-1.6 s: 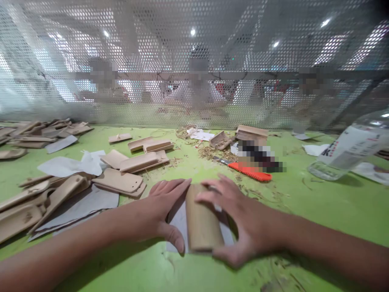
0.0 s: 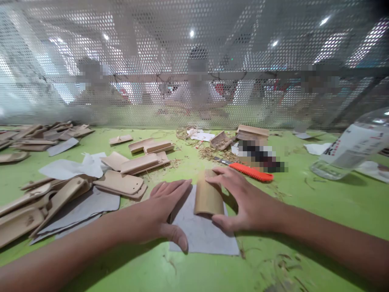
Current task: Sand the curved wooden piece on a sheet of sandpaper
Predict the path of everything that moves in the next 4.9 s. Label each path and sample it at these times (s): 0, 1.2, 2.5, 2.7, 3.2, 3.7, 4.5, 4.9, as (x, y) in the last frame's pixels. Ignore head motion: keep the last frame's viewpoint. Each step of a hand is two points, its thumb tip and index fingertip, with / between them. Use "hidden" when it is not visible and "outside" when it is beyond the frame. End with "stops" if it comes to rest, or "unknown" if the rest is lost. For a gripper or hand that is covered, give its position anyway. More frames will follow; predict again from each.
curved bamboo piece: (209, 195) (204, 206) (203, 245) (205, 218) (209, 199) (207, 229) (206, 249) (208, 217)
right hand: (217, 246)/(202, 193) (217, 265)/(199, 200) (228, 291)/(198, 213) (221, 268)/(200, 201) (217, 256)/(203, 197) (224, 268)/(201, 205) (228, 280)/(196, 209) (222, 270)/(193, 207)

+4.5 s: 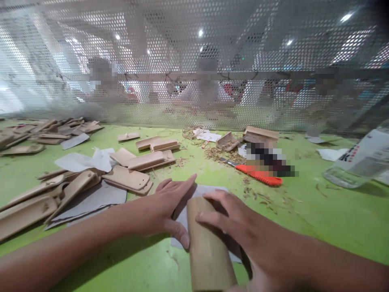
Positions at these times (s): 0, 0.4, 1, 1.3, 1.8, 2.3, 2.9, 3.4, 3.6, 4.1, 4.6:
curved bamboo piece: (209, 245) (212, 214) (218, 211) (217, 207) (215, 225) (213, 233) (214, 232) (215, 239) (215, 205) (218, 209) (216, 233)
left hand: (202, 246)/(196, 174) (200, 247)/(198, 175) (200, 249)/(194, 176) (202, 250)/(195, 177) (203, 250)/(195, 177) (202, 248)/(196, 178) (201, 249)/(196, 180) (204, 248)/(198, 177) (205, 249)/(196, 179) (204, 250)/(195, 187) (206, 249)/(197, 189)
right hand: (230, 277)/(200, 206) (225, 267)/(197, 204) (218, 264)/(203, 203) (211, 258)/(202, 202) (207, 259)/(200, 202) (207, 258)/(199, 199) (208, 256)/(199, 200) (208, 264)/(200, 204) (206, 251)/(202, 200) (211, 256)/(202, 202) (209, 258)/(200, 202)

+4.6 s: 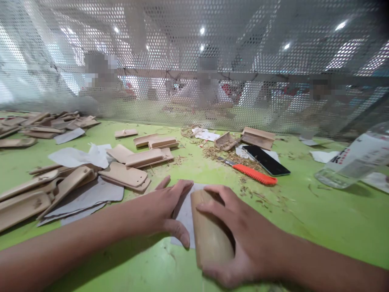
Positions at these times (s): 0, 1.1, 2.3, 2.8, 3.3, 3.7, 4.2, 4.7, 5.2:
curved bamboo piece: (212, 230) (212, 237) (212, 215) (212, 234) (214, 200) (209, 236) (214, 192) (231, 171) (223, 179)
left hand: (202, 245)/(194, 187) (199, 246)/(197, 189) (199, 250)/(198, 188) (200, 249)/(199, 188) (201, 246)/(198, 188) (203, 246)/(196, 186) (198, 248)/(197, 189) (198, 208)/(193, 173) (195, 184)/(183, 201)
right hand: (205, 253)/(197, 200) (204, 262)/(197, 202) (204, 249)/(198, 198) (205, 258)/(197, 200) (205, 242)/(201, 195) (203, 258)/(195, 200) (204, 210)/(205, 181) (246, 146)/(208, 164) (276, 166)/(200, 187)

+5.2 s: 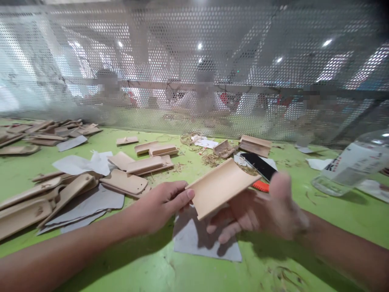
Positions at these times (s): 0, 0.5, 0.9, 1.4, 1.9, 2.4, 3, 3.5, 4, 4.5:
curved bamboo piece: (222, 188) (234, 204) (234, 203) (231, 205) (229, 203) (229, 201) (231, 200) (230, 199) stops
left hand: (196, 192)/(184, 210) (194, 191)/(193, 220) (201, 203)/(197, 214) (195, 215)/(192, 220) (197, 214)/(195, 218) (188, 204)/(190, 214) (195, 210)/(194, 215) (196, 210)/(197, 211) (198, 210)/(197, 212) (196, 205)/(202, 208)
right hand: (271, 176)/(201, 195) (251, 207)/(213, 186) (247, 211)/(213, 186) (234, 223)/(211, 189) (230, 219)/(211, 190) (229, 215)/(213, 186) (228, 215)/(211, 185) (228, 211)/(212, 186) (228, 213)/(212, 187) (229, 227)/(206, 184)

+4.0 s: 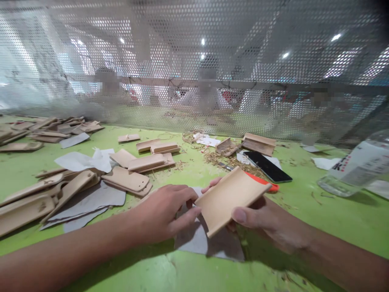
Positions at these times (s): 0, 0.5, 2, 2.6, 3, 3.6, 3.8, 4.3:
curved bamboo piece: (232, 200) (232, 201) (220, 212) (214, 212) (212, 212) (212, 212) (212, 208) (210, 219)
left hand: (199, 209)/(198, 211) (197, 203)/(203, 206) (204, 242)/(201, 177) (200, 246)/(200, 178) (201, 248)/(199, 177) (201, 248)/(201, 178) (204, 249)/(202, 180) (205, 251)/(201, 181)
right hand: (231, 212)/(215, 185) (232, 226)/(208, 182) (214, 220)/(216, 187) (222, 218)/(208, 193) (202, 230)/(201, 200) (199, 222)/(193, 205) (202, 214)/(195, 201) (203, 225)/(194, 207)

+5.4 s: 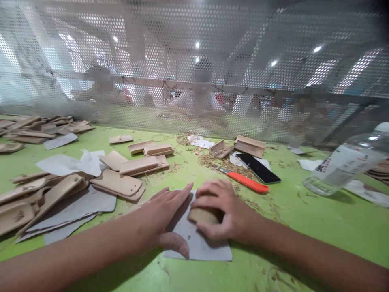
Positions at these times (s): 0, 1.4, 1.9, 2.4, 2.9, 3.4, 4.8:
curved bamboo piece: (207, 213) (254, 194) (266, 193) (261, 193) (263, 192) (253, 191) (278, 278)
grey sandpaper sheet: (198, 230) (198, 230) (208, 201) (194, 170) (193, 177) (192, 222) (189, 226)
left hand: (201, 259)/(196, 188) (194, 273)/(200, 209) (194, 202)/(190, 195) (195, 179)/(190, 172) (189, 176)/(185, 173) (196, 245)/(196, 218) (218, 277)/(229, 255)
right hand: (198, 228)/(191, 210) (256, 174)/(237, 170) (281, 169)/(253, 168) (274, 168)/(253, 171) (277, 166)/(255, 169) (291, 163)/(239, 175) (249, 277)/(218, 246)

